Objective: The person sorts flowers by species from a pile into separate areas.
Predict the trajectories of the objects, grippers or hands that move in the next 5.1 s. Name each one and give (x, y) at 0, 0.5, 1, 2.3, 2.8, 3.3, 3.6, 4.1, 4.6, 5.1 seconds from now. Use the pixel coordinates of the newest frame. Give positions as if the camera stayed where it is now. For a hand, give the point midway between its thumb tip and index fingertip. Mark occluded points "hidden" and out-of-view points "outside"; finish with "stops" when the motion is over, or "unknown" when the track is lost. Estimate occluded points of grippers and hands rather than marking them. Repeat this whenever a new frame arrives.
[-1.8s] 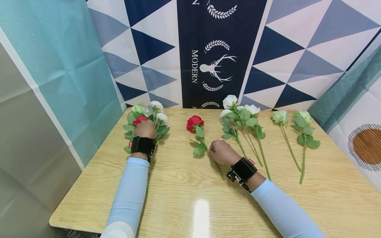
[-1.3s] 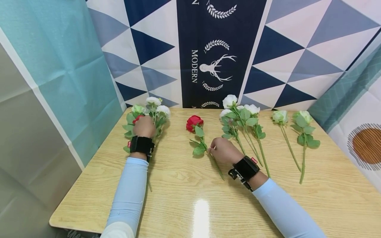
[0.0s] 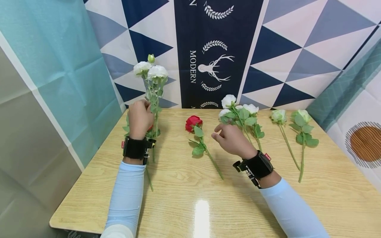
white double-bloom flower stem with bud: (154, 91) (172, 85) (199, 89) (215, 113) (216, 112) (213, 94) (222, 95) (246, 93) (251, 104) (247, 116)
left hand: (158, 106) (175, 102) (203, 111) (219, 117) (221, 117) (222, 122) (222, 120) (198, 107) (179, 100) (173, 98)
right hand: (219, 134) (218, 123) (218, 120) (227, 115) (228, 114) (228, 120) (236, 116) (258, 108) (263, 114) (258, 123)

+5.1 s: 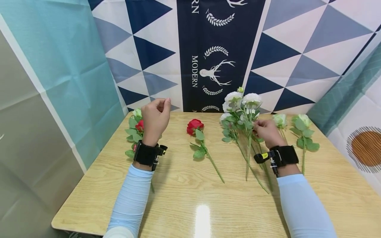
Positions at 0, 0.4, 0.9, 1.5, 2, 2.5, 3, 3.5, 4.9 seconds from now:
red rose: (138, 136) (138, 136) (138, 136) hidden hidden (147, 130) (146, 131) (146, 130) (148, 99)
left hand: (176, 101) (175, 101) (174, 107) (166, 116) (159, 127) (149, 129) (146, 132) (146, 131) (154, 98)
right hand: (258, 126) (257, 131) (258, 136) (263, 137) (266, 135) (268, 131) (267, 129) (267, 124) (262, 113)

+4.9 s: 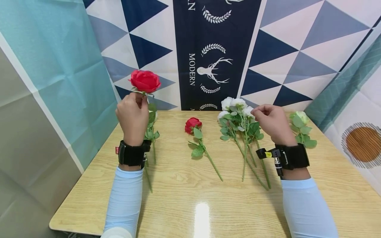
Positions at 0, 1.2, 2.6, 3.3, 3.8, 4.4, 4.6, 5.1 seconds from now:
red rose: (144, 99) (198, 119) (204, 122) (200, 121) (199, 135) (199, 145) stops
left hand: (151, 98) (207, 114) (210, 117) (184, 115) (170, 118) (159, 128) (159, 131) (160, 135)
right hand: (260, 111) (204, 136) (216, 125) (214, 131) (215, 144) (214, 150) stops

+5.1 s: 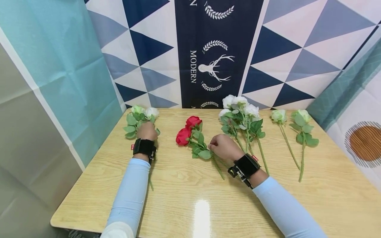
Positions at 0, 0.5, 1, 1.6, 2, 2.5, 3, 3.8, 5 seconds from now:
single white rose: (152, 120) (153, 120) (151, 119) (149, 114) (148, 107) (160, 94) (190, 94) (221, 106) (221, 116)
left hand: (161, 134) (161, 134) (159, 133) (157, 125) (159, 119) (172, 111) (199, 115) (223, 132) (220, 125)
right hand: (215, 147) (214, 147) (215, 144) (219, 138) (222, 132) (223, 126) (224, 119) stops

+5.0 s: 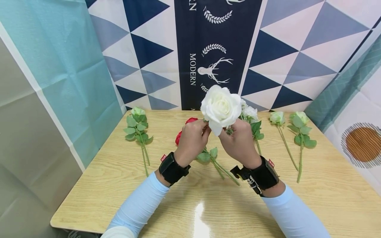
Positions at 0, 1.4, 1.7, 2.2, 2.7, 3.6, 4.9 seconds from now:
single white rose: (220, 118) (232, 104) (239, 100) (246, 107) (244, 119) (241, 127) (237, 121)
left hand: (219, 126) (227, 128) (212, 118) (182, 106) (171, 105) (169, 109) (147, 132)
right hand: (221, 121) (234, 114) (244, 109) (254, 112) (253, 124) (252, 134) (247, 130)

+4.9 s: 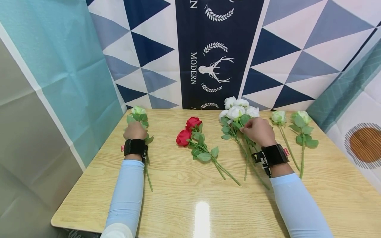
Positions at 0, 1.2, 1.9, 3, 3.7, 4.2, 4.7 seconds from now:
light green rose: (139, 121) (141, 121) (143, 106) (197, 95) (233, 106) (233, 106) (220, 116)
left hand: (147, 131) (147, 130) (150, 118) (202, 118) (223, 139) (221, 141) (220, 143)
right hand: (249, 130) (246, 129) (246, 126) (228, 122) (228, 117) (226, 121) (222, 127)

